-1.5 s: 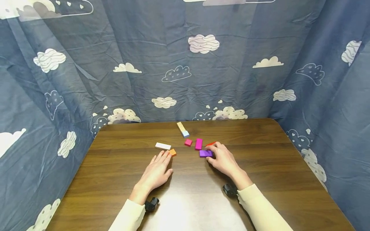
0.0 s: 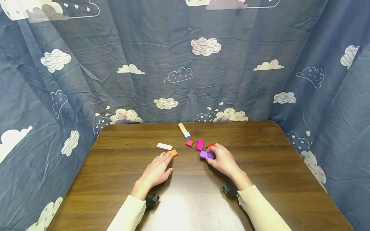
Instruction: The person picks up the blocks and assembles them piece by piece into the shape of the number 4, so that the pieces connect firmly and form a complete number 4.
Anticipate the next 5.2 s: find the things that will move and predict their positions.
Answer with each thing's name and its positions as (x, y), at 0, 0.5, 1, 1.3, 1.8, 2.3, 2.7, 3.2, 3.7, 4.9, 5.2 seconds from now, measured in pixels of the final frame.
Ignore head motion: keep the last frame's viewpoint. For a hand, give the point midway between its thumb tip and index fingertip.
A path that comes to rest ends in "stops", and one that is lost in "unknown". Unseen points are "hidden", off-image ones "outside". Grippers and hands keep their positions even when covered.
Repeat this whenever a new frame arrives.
purple rectangular block: (206, 155) (206, 159) (203, 166) (201, 167) (199, 169) (198, 172) (197, 173) stops
left hand: (178, 161) (178, 161) (179, 161) (179, 161) (180, 161) (180, 160) (179, 160) (179, 161) (179, 160) (180, 155) (188, 157)
right hand: (212, 156) (212, 159) (209, 166) (207, 168) (203, 168) (201, 170) (203, 173) (202, 176) (202, 176) (206, 169) (212, 156)

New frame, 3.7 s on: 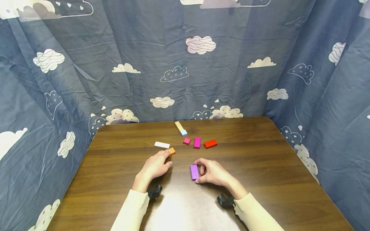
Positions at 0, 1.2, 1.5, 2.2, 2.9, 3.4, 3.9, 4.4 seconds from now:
left hand: (177, 158) (178, 153) (186, 155) (199, 179) stops
right hand: (200, 172) (204, 166) (210, 153) (217, 138) (215, 142) stops

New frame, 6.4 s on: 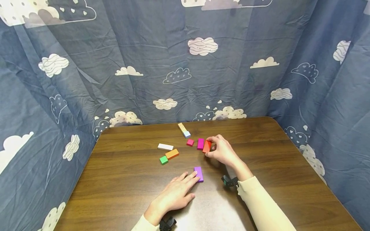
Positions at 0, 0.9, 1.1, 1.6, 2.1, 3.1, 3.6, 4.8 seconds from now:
red rectangular block: (207, 146) (200, 155) (199, 157) (198, 160) stops
right hand: (211, 147) (204, 155) (203, 157) stops

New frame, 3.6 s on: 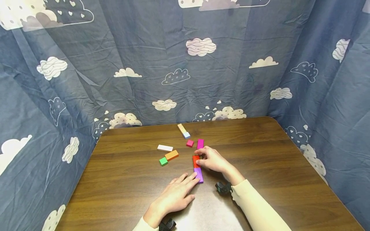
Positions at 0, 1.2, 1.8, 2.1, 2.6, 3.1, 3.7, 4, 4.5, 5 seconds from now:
right hand: (201, 157) (201, 159) (201, 148) (199, 141) (195, 143) (195, 143) (196, 143) stops

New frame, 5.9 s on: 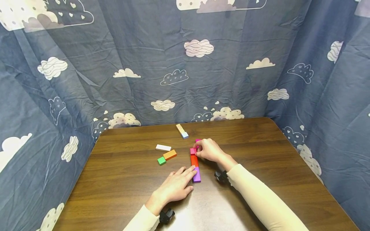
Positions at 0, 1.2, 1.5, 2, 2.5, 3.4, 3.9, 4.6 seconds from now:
right hand: (201, 151) (199, 151) (198, 151) (198, 151) (198, 151) (204, 139) (203, 142) (202, 142)

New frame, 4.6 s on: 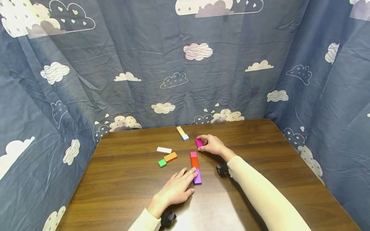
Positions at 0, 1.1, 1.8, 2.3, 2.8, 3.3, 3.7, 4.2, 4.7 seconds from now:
magenta rectangular block: (199, 144) (201, 142) (203, 145) (204, 149) (204, 152) stops
right hand: (202, 144) (205, 142) (209, 145) (210, 149) (209, 152) stops

